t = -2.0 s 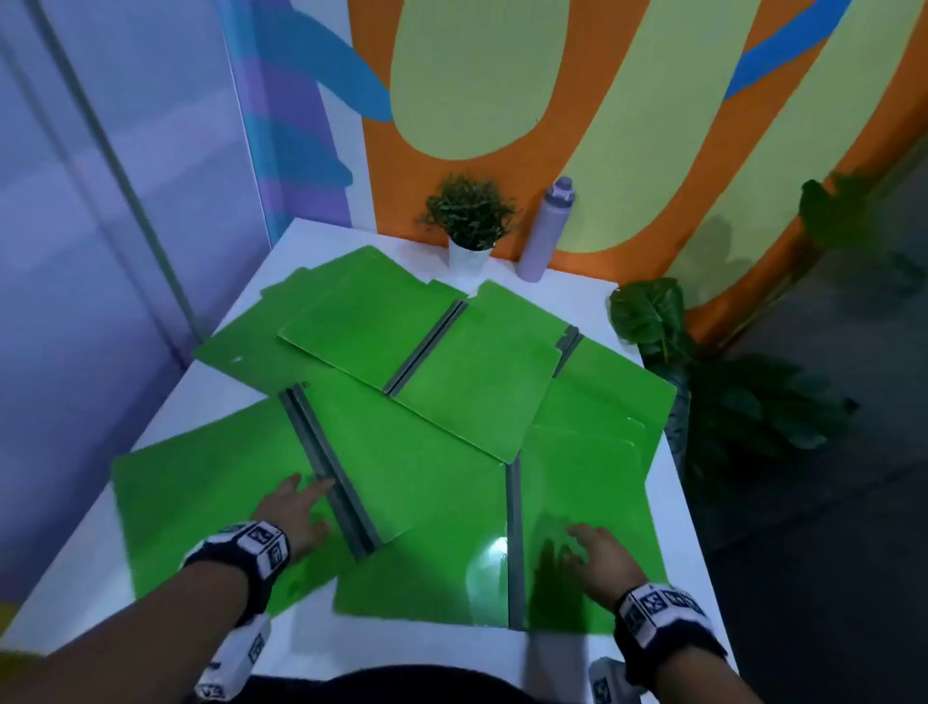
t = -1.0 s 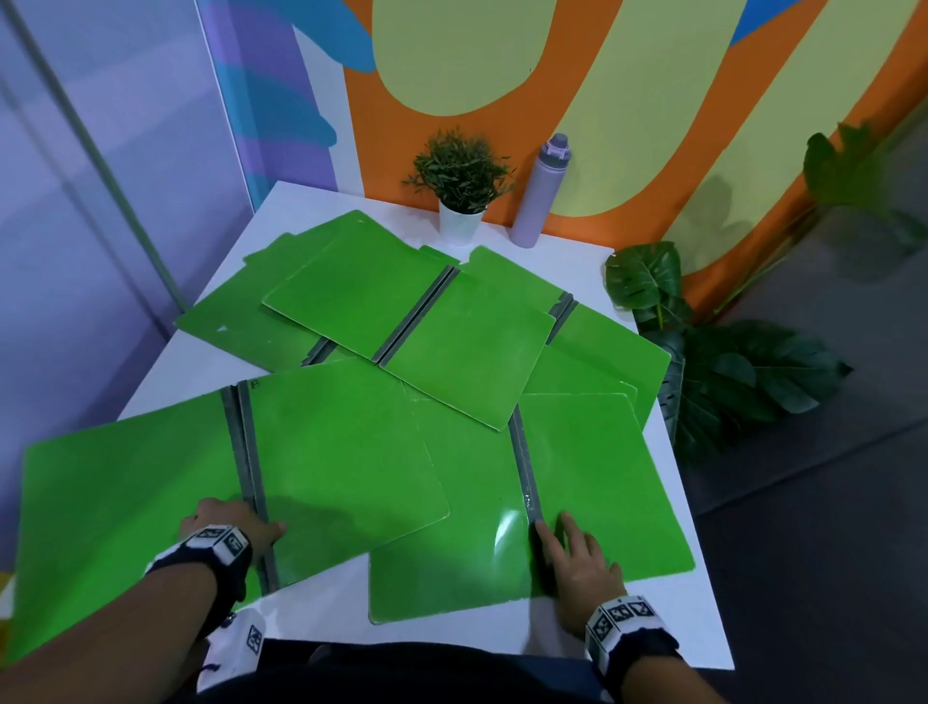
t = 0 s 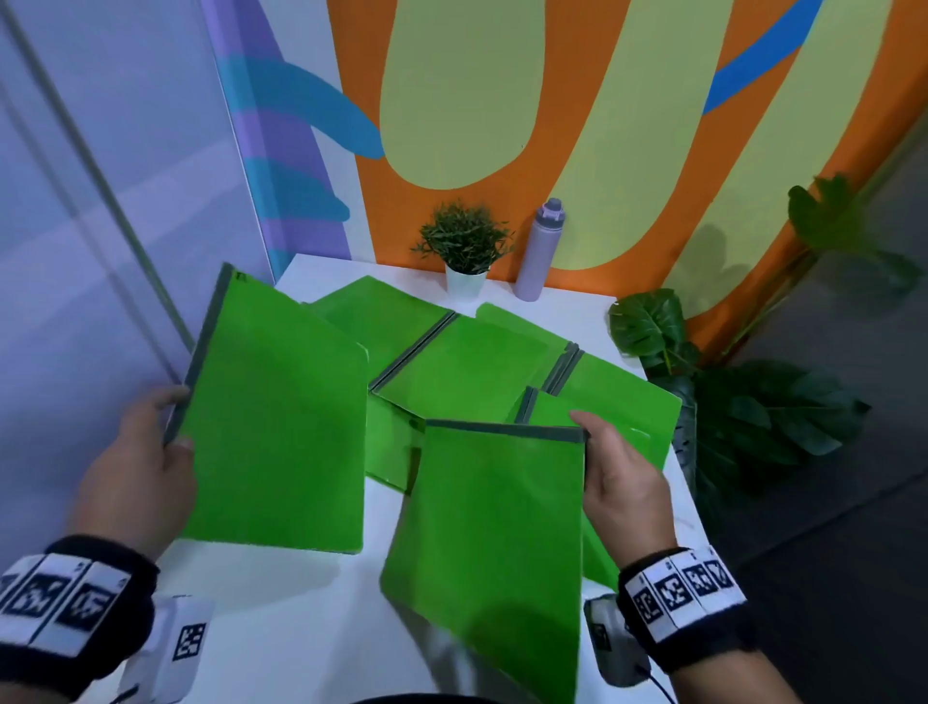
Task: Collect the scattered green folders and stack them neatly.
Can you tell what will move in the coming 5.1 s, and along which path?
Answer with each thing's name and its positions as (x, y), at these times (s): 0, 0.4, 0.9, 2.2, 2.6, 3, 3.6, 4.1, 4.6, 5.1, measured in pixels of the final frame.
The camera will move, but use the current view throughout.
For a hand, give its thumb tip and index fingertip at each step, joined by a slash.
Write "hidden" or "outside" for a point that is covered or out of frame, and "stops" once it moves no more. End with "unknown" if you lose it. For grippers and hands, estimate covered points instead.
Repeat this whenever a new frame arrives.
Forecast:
green folder with grey spine: (273, 421) (259, 455) (240, 437) (341, 535) (270, 543) (245, 550) (309, 566) (415, 552) (415, 571) (412, 566)
green folder with grey spine: (493, 537) (471, 540) (565, 467) (438, 467) (346, 444) (327, 451) (415, 507) (503, 541) (503, 559) (501, 553)
green folder with grey spine: (415, 351) (415, 351) (415, 351) (415, 351) (415, 351) (415, 351) (415, 351) (354, 446) (319, 483) (308, 499)
green folder with grey spine: (602, 443) (602, 443) (602, 443) (602, 443) (490, 429) (490, 443) (569, 499) stops
left hand: (177, 445)/(178, 396) (163, 481)/(208, 438) (138, 467)/(173, 427) (350, 485)/(344, 443) (274, 477)/(272, 468) (251, 478)/(251, 471) (335, 507)/(345, 493) (345, 549)/(357, 511) (345, 557)/(310, 553) (332, 568)/(287, 573)
right hand: (588, 452)/(574, 415) (580, 471)/(538, 453) (666, 457)/(615, 425) (525, 445)/(530, 417) (483, 442)/(503, 414) (475, 501)/(474, 456) (495, 513)/(516, 501) (569, 539)/(587, 509) (564, 549)/(584, 523) (564, 537)/(585, 511)

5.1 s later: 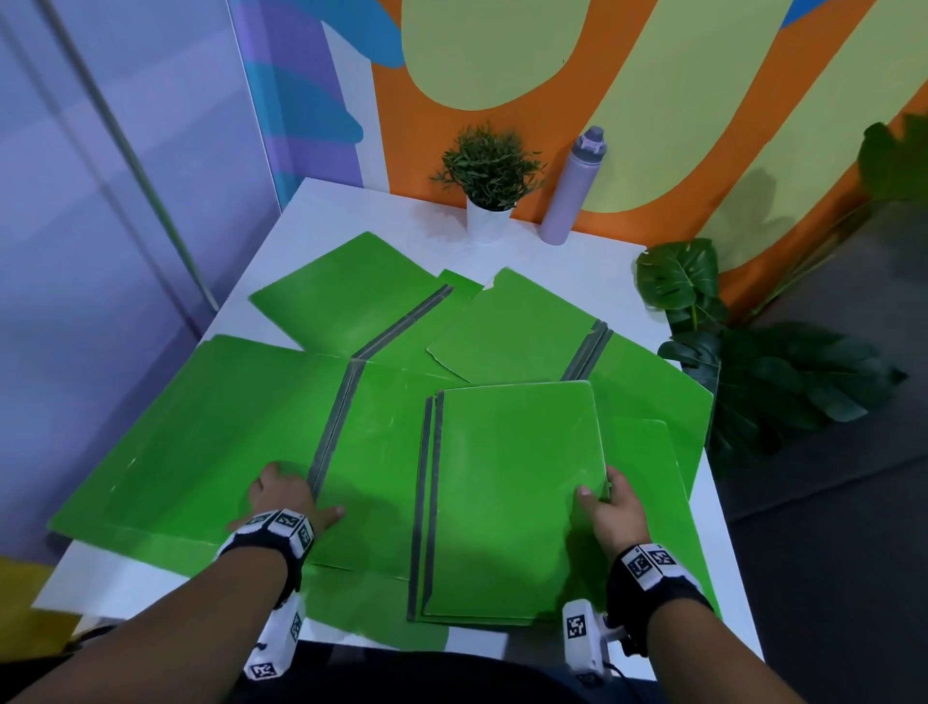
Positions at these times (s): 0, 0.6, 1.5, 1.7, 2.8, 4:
green folder with grey spine: (425, 508) (432, 476) (419, 372) (398, 411) hidden hidden
green folder with grey spine: (515, 501) (524, 475) (516, 393) (490, 421) (522, 379) (392, 419)
green folder with grey spine: (331, 443) (324, 449) (355, 359) (371, 405) hidden hidden
green folder with grey spine: (160, 549) (160, 549) (160, 549) (160, 549) (335, 308) hidden
green folder with grey spine: (647, 472) (647, 472) (647, 472) (647, 472) (647, 472) (559, 508)
left hand: (345, 505)/(299, 507) (342, 506)/(297, 508) (308, 425)/(312, 401) (354, 458)/(358, 427) (247, 341)/(252, 344) (321, 430)/(306, 413)
right hand: (582, 490)/(604, 465) (589, 473)/(619, 448) (579, 422)/(610, 417) (555, 438)/(584, 428) (579, 415)/(611, 405) (562, 562)/(574, 497)

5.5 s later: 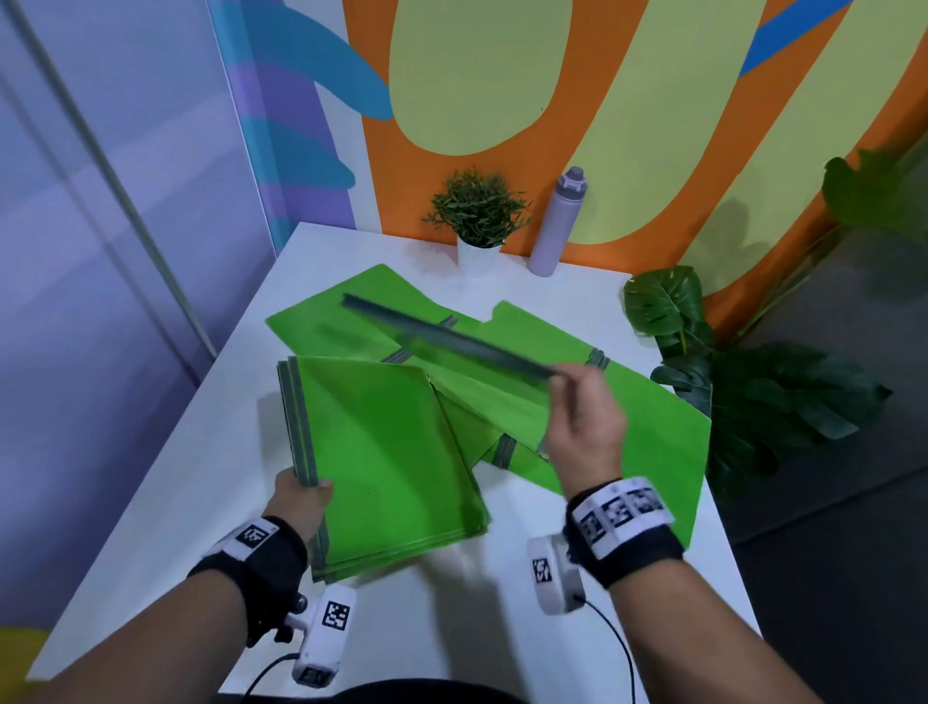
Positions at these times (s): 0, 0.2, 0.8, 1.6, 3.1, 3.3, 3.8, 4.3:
green folder with grey spine: (384, 457) (356, 498) hidden hidden hidden hidden hidden hidden
green folder with grey spine: (464, 370) (411, 428) (368, 423) (392, 445) (516, 484) (511, 469) (470, 478) (397, 487)
green folder with grey spine: (392, 331) (392, 331) (415, 324) (384, 589) (314, 396) (284, 296) (368, 447) hidden
green folder with grey spine: (624, 399) (624, 399) (624, 399) (624, 399) (624, 399) (624, 399) (624, 399) (551, 459)
left hand: (329, 487)/(314, 488) (324, 439)/(304, 468) (303, 474)/(275, 443) (314, 480)/(295, 440) (236, 416)/(234, 425) (180, 374)/(173, 363) (369, 478)/(373, 454) (318, 519)/(291, 488)
right hand: (556, 377)/(547, 372) (435, 507)/(425, 495) (508, 459)/(502, 430) (512, 541)/(503, 528) (597, 490)/(607, 477) (594, 470)/(599, 464) (552, 468)/(559, 454) (564, 549)/(585, 496)

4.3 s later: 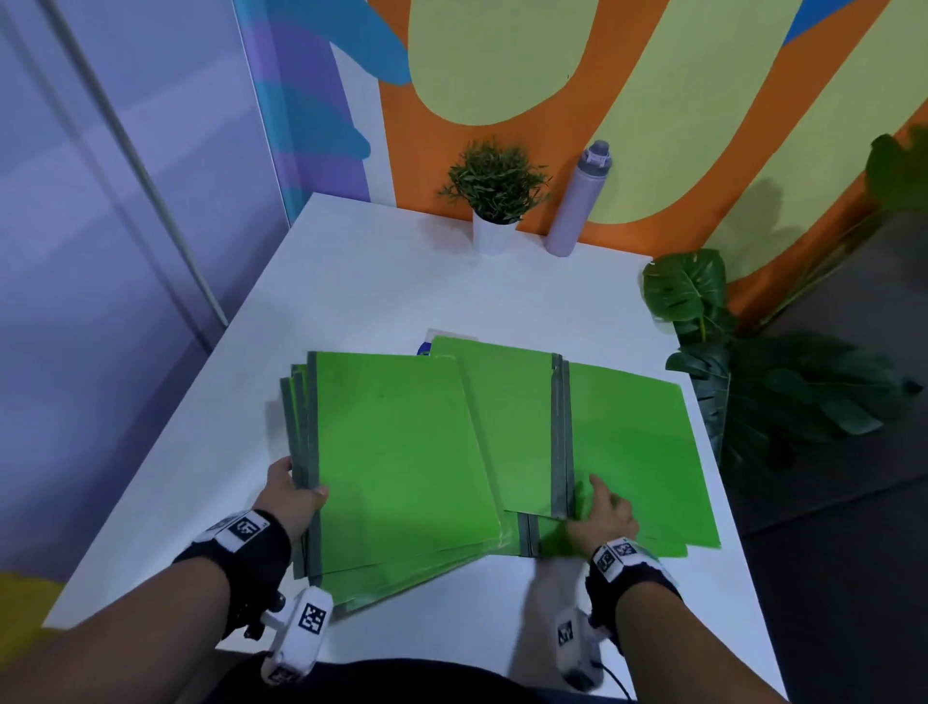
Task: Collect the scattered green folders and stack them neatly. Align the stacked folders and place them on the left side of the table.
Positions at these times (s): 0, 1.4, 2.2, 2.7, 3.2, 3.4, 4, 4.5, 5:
green folder with grey spine: (563, 438) (421, 459) (351, 450) hidden hidden hidden hidden hidden hidden
green folder with grey spine: (529, 537) (529, 537) (516, 366) (402, 443) (464, 438) (486, 433) (467, 425) (468, 435) (464, 433)
left hand: (323, 489)/(298, 458) (370, 500)/(314, 493) (275, 487)/(258, 482) (321, 441)/(290, 476) (357, 484)/(349, 441) (386, 469)/(388, 422) (379, 458)/(383, 384) (408, 444)/(380, 370) (398, 413)/(381, 362)
right hand: (569, 532)/(592, 480) (509, 525)/(462, 489) (616, 409)/(603, 390) (459, 550)/(409, 536) (500, 452)/(543, 404) (517, 433)/(539, 425) (538, 448)/(546, 404) (544, 435)/(556, 381) (565, 408)/(581, 352)

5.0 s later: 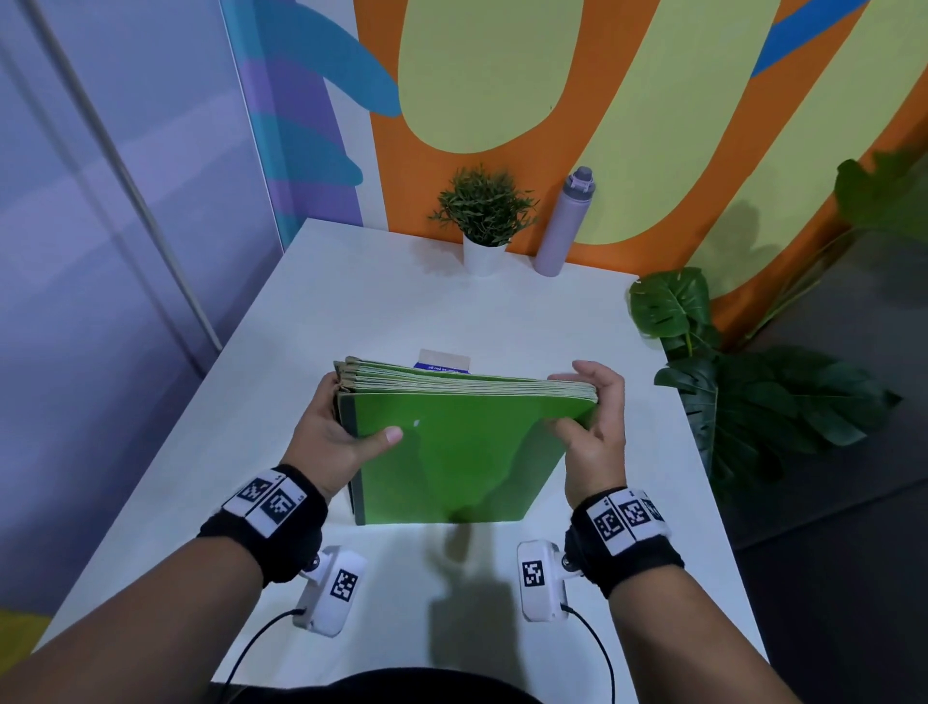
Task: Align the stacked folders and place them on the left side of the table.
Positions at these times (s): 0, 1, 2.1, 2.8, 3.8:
green folder with grey spine: (457, 453) (451, 401) (424, 341) (323, 338) (350, 306)
left hand: (392, 434)/(374, 385) (385, 405)/(371, 377) (392, 422)/(401, 413) (297, 376)/(294, 376) (342, 358)/(336, 344)
right hand: (554, 426)/(568, 372) (548, 409)/(560, 380) (491, 397)/(497, 375) (507, 474)/(499, 465) (500, 484)/(490, 465)

